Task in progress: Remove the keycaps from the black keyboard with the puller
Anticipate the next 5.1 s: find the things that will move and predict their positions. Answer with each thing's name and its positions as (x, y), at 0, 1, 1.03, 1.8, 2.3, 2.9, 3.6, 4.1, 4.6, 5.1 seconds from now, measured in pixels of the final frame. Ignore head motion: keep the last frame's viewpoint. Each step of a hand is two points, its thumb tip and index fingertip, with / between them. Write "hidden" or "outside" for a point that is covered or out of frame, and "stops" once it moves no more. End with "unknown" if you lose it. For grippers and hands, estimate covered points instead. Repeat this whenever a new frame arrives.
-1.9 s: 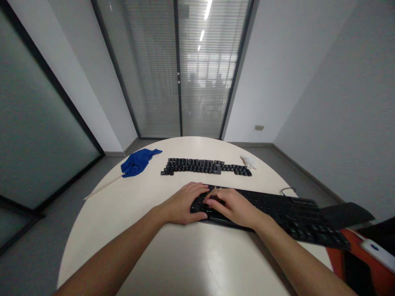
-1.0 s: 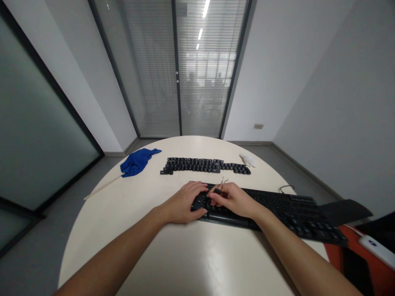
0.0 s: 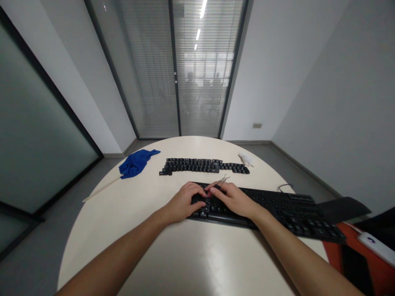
wire keycap puller: (217, 186) (217, 183) (217, 183) (222, 180) (221, 183) (218, 188) (214, 194) (219, 189) (221, 181) (221, 181)
black keycap: (207, 196) (205, 193) (205, 193) (174, 174) stops
black keycap: hidden hidden hidden (204, 215) (204, 215) (204, 215) (204, 215) (210, 207) (207, 193) (207, 195)
left hand: (205, 203)/(207, 198) (206, 197)/(207, 194) (204, 194)/(205, 191) (175, 175)/(177, 172) (174, 175)/(176, 171) (193, 185)/(196, 178) (203, 214)/(210, 198) (203, 214)/(211, 197) (207, 201)/(206, 193) (205, 198)/(205, 193)
right hand: (211, 190)/(204, 192) (210, 184)/(205, 185) (211, 184)/(205, 185) (215, 181)/(212, 187) (214, 183)/(212, 191) (212, 190)/(211, 198) (209, 202)/(212, 210) (212, 193)/(213, 202) (214, 181)/(207, 187) (213, 181)/(205, 184)

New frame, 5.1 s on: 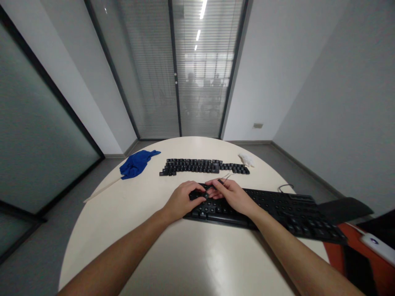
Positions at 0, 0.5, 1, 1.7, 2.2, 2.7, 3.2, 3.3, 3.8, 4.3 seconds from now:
wire keycap puller: (220, 181) (219, 182) (219, 181) (222, 179) (221, 180) (219, 181) (219, 182) (219, 182) (221, 186) (221, 193)
black keycap: (206, 195) (206, 196) (206, 195) (178, 173) stops
left hand: (204, 199)/(205, 193) (205, 198)/(208, 196) (205, 196)/(207, 193) (179, 175)/(180, 172) (181, 174)/(182, 171) (179, 175)/(182, 172) (178, 175)/(180, 172) (178, 174)/(180, 172) (204, 192)/(208, 183) (212, 215)/(219, 194)
right hand: (212, 181)/(205, 184) (211, 182)/(204, 184) (212, 180)/(205, 182) (217, 177)/(210, 177) (216, 177)/(209, 180) (215, 178)/(209, 181) (215, 179)/(209, 183) (214, 180)/(210, 186) (214, 186)/(216, 195) (217, 200)/(218, 206)

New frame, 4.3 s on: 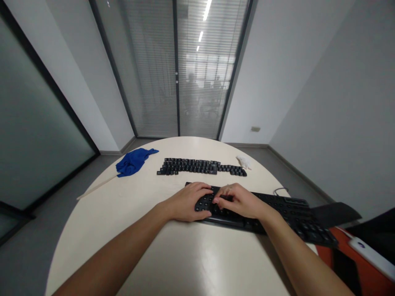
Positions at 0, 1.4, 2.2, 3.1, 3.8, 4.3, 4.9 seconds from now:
wire keycap puller: (219, 194) (224, 181) (224, 180) (225, 180) (223, 184) stops
black keycap: (214, 210) (210, 191) (209, 191) (186, 171) (180, 172) stops
left hand: (209, 216)/(217, 196) (208, 197)/(211, 191) (209, 194)/(210, 189) (187, 174)/(188, 169) (182, 175)/(183, 171) stops
right hand: (215, 201)/(215, 207) (216, 180)/(209, 186) (217, 179)/(209, 182) (218, 178)/(213, 182) (218, 182)/(215, 188) stops

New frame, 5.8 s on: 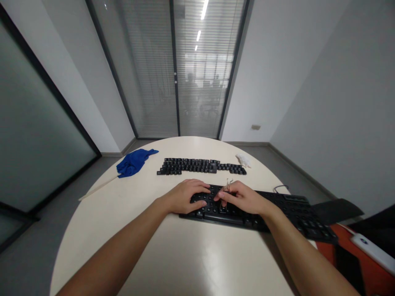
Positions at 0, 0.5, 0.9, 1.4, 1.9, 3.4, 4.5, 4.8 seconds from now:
black keyboard: (254, 210) (241, 206) stops
wire keycap puller: (226, 192) (218, 193) (219, 187) (220, 180) (222, 179) (225, 177) (221, 180) (221, 181)
black keycap: (222, 210) (222, 210) (213, 205) (210, 196) (209, 192) (185, 171) stops
left hand: (206, 204)/(212, 194) (201, 193)/(197, 195) (212, 210)/(209, 202) (211, 200)/(210, 196) (210, 196)/(210, 191) (188, 173)/(187, 171) (185, 174)/(184, 171) (184, 173)/(185, 172)
right hand: (218, 195)/(215, 202) (211, 199)/(212, 208) (212, 192)/(211, 201) (214, 181)/(208, 184) (215, 179)/(209, 181) (219, 174)/(213, 179) (217, 175)/(210, 181) (219, 176)/(211, 183)

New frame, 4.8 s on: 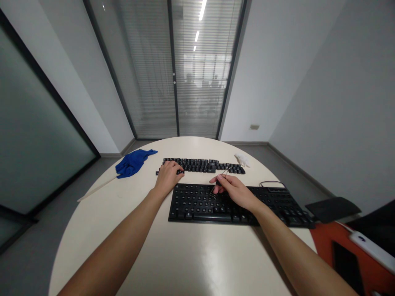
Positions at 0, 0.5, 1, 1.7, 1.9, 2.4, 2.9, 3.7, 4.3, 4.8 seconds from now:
wire keycap puller: (220, 180) (220, 187) (220, 193) (222, 190) (222, 188) (221, 178) (219, 179) (220, 178) (225, 175) (223, 178)
black keycap: hidden (216, 210) (216, 210) (217, 209) (216, 207) (209, 190) (208, 190) (206, 189) (186, 170) (186, 172)
left hand: (183, 173)/(183, 172) (188, 170)/(188, 169) (207, 198)/(214, 194) (210, 208)/(213, 194) (211, 210)/(214, 193) (208, 196)/(208, 191) (207, 194)/(209, 187) (207, 192)/(208, 189) (188, 173)/(189, 169) (186, 174)/(187, 171)
right hand: (217, 175)/(210, 183) (216, 183)/(211, 193) (215, 201)/(215, 210) (216, 200)/(217, 207) (216, 194)/(216, 205) (213, 182)/(210, 190) (210, 182)/(210, 191) (212, 179)/(208, 183) (218, 173)/(214, 178) (216, 176)/(213, 185)

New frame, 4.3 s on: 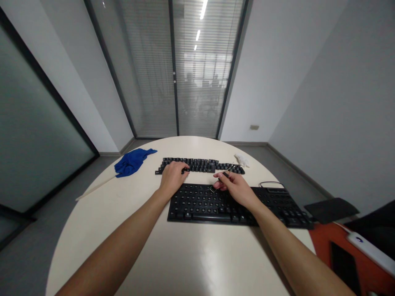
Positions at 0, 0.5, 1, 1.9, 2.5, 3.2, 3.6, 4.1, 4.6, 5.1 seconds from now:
black keyboard: (239, 205) (239, 205) (239, 205) (238, 205) (228, 203) stops
wire keycap puller: (225, 175) (223, 178) (223, 178) (226, 187) (218, 187) (218, 191) (220, 187) (218, 181) stops
black keycap: hidden hidden hidden hidden (211, 208) (211, 208) (211, 206) (206, 193) stops
left hand: (187, 173)/(188, 169) (185, 174)/(187, 171) (185, 173)/(186, 171) (211, 222)/(212, 188) (202, 216)/(203, 182) (204, 214)/(211, 195) (205, 213)/(211, 195) (205, 196)/(205, 191) stops
right hand: (218, 173)/(214, 178) (215, 176)/(213, 185) (215, 177)/(213, 185) (219, 184)/(217, 194) (210, 189)/(211, 198) (211, 196)/(211, 205) (212, 189)/(211, 202) (211, 180)/(204, 187) stops

